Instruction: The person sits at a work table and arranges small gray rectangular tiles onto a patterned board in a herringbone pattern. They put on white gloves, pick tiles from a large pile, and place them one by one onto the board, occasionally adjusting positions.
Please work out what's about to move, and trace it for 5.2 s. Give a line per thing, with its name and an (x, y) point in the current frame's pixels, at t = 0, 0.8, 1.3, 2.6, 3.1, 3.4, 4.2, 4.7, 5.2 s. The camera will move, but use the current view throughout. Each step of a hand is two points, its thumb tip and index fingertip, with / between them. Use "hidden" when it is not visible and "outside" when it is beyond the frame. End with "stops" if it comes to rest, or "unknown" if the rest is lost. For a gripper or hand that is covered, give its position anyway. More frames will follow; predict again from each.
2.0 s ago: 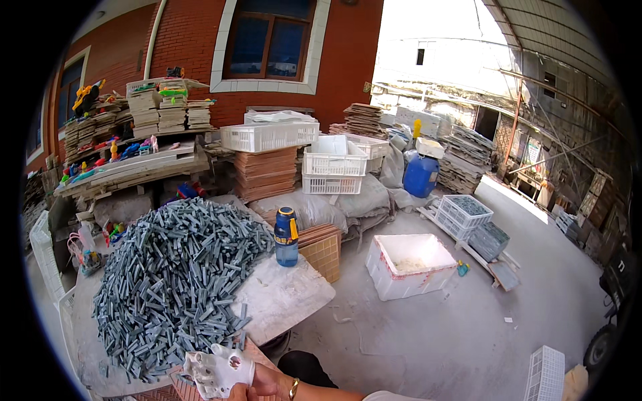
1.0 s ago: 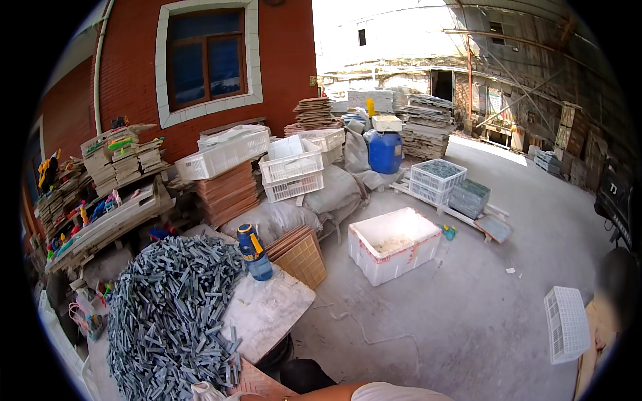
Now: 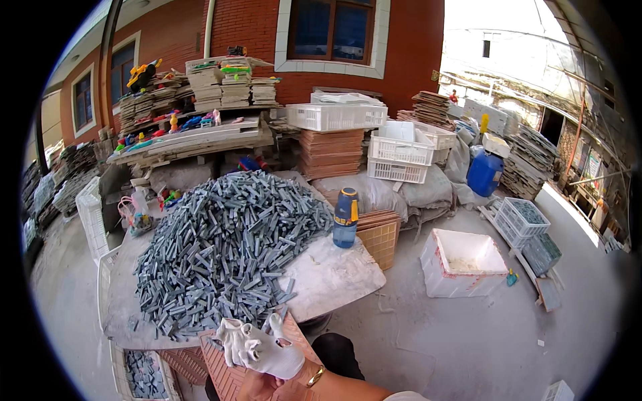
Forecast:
gray rectangular tile: hidden hidden hidden (300, 374) (331, 387) (338, 396) (331, 393) (331, 391) (327, 388)
left hand: (268, 357)/(277, 354) (297, 354)/(304, 349) (315, 363)/(309, 358) outside outside outside outside outside outside
right hand: (274, 324)/(247, 331) (300, 317)/(249, 328) (300, 311)/(301, 304) (315, 379)/(311, 366) (338, 391)/(338, 385) (345, 400)/(343, 394) (343, 395)/(339, 389) (341, 394)/(340, 389) (337, 393)/(338, 389)

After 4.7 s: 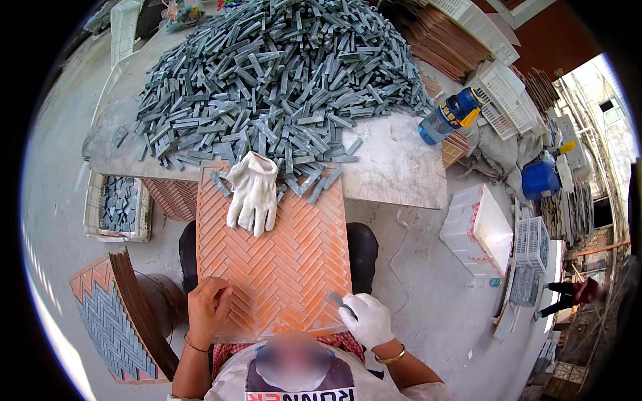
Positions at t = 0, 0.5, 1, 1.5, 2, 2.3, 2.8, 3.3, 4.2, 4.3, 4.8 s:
left hand: (228, 289)/(226, 287) (247, 293)/(245, 290) (254, 180)/(251, 165) (254, 215)/(265, 209) (264, 259)/(258, 249) (224, 237)/(232, 229) (250, 252)/(270, 249) (219, 244)/(238, 232) (195, 252)/(210, 266) (171, 267)/(181, 282) (247, 228)/(305, 274)
right hand: (344, 307)/(345, 301) (340, 303)/(342, 297) (313, 237)/(321, 235) (277, 198)/(278, 179) (255, 214)/(255, 213) (238, 270)/(235, 263) (230, 283)/(231, 275) (250, 284)/(248, 271) (248, 305)/(244, 292) (248, 311)/(245, 296) (247, 289)/(244, 275)

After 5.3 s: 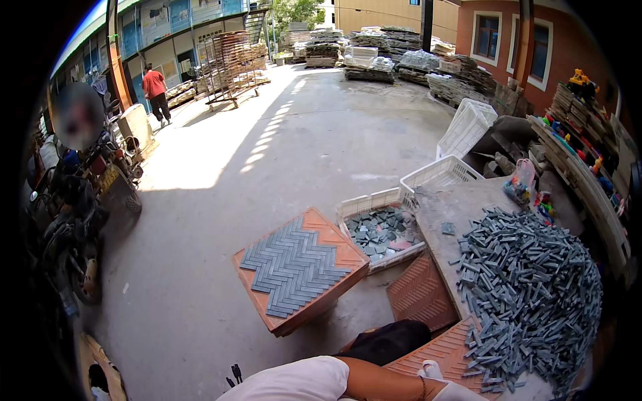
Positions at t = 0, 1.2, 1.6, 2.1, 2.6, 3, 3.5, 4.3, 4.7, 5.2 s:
gray rectangular tile: hidden hidden hidden hidden hidden (475, 394) (475, 394) (475, 394) (475, 394) outside
left hand: (497, 379)/(501, 397) (461, 328)/(470, 325) (455, 338)/(457, 321) (481, 333)/(489, 305) (467, 359)/(490, 349) (464, 369)/(482, 344) (445, 373)/(467, 351) (408, 364)/(421, 352) (414, 386)/(429, 374) outside/(422, 397)
right hand: (430, 385)/(440, 380) (419, 359)/(430, 359) (421, 359)/(423, 362) (506, 351)/(519, 347) (474, 363)/(489, 354) (475, 368)/(496, 364) (470, 392)/(488, 384) outside outside outside

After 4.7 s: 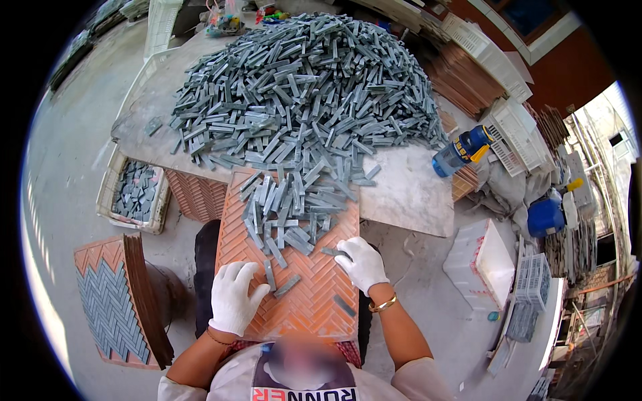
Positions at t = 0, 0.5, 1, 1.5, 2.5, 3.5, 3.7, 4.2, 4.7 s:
gray rectangular tile: (334, 253) (346, 293) (337, 292) (342, 298) stops
gray rectangular tile: (287, 287) (302, 289) (290, 296) (298, 309) (262, 310) (223, 308) stops
gray rectangular tile: (270, 275) (270, 275) (270, 275) (270, 275) (270, 275) (252, 313) (251, 313) (255, 309) (252, 303)
left hand: (263, 288)/(256, 268) (285, 296)/(285, 286) (270, 301)/(270, 292) (277, 308)/(279, 297) (261, 320)/(257, 309) (227, 316)/(223, 310) (230, 313)/(227, 307) stops
right hand: (340, 257)/(343, 249) (348, 300)/(353, 293) (345, 299)/(348, 295) (310, 310)/(308, 302) (291, 298)/(292, 284) (262, 321)/(263, 305) (262, 323)/(265, 308) (265, 318)/(269, 304) (267, 309)/(271, 299)

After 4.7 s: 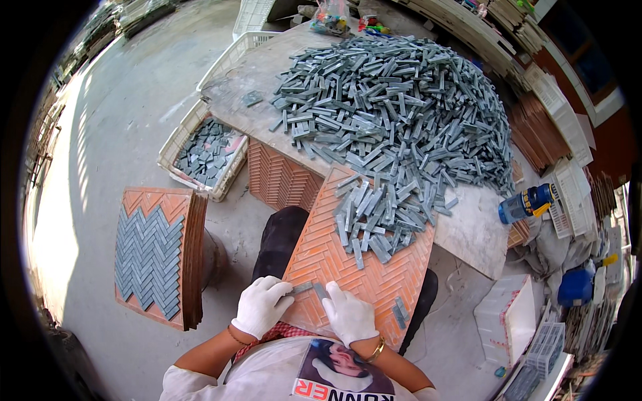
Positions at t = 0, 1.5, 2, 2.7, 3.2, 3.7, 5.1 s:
gray rectangular tile: (357, 254) (355, 281) (324, 287) stops
gray rectangular tile: hidden (346, 239) (297, 278) stops
gray rectangular tile: hidden hidden hidden hidden hidden (366, 249) (329, 279)
left hand: (289, 299)/(289, 291) (333, 240)/(341, 235) (290, 285)/(294, 271) (286, 286)/(289, 280) (285, 281)/(289, 275) (284, 290)/(291, 284) (304, 268)/(305, 256)
right hand: (325, 302)/(332, 294) (355, 292)/(360, 286) (327, 300)/(331, 288) (325, 290)/(328, 282) (310, 277)/(310, 271) (354, 247)/(357, 245) (329, 287)/(338, 280)

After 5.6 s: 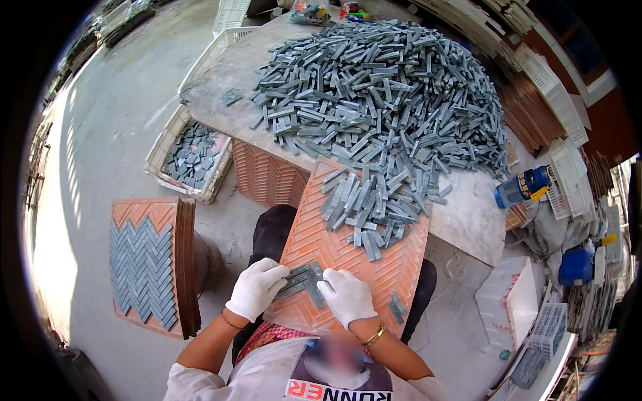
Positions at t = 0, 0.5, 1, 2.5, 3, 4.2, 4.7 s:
gray rectangular tile: hidden hidden (369, 246) (321, 263) stops
gray rectangular tile: hidden hidden (337, 215) (303, 260) stops
gray rectangular tile: hidden hidden hidden hidden (356, 235) (341, 264) (330, 261)
left hand: (283, 281)/(286, 273) (281, 270)/(285, 267) (337, 227)/(331, 215) (290, 268)/(293, 261) (289, 258)/(291, 256) (287, 257)/(290, 246) (288, 259)/(291, 251)
right hand: (321, 282)/(328, 278) (340, 263)/(344, 257) (367, 258)/(376, 247) (326, 275)/(328, 267) (354, 249)/(364, 244) (342, 275)/(348, 266) (341, 269)/(342, 265)

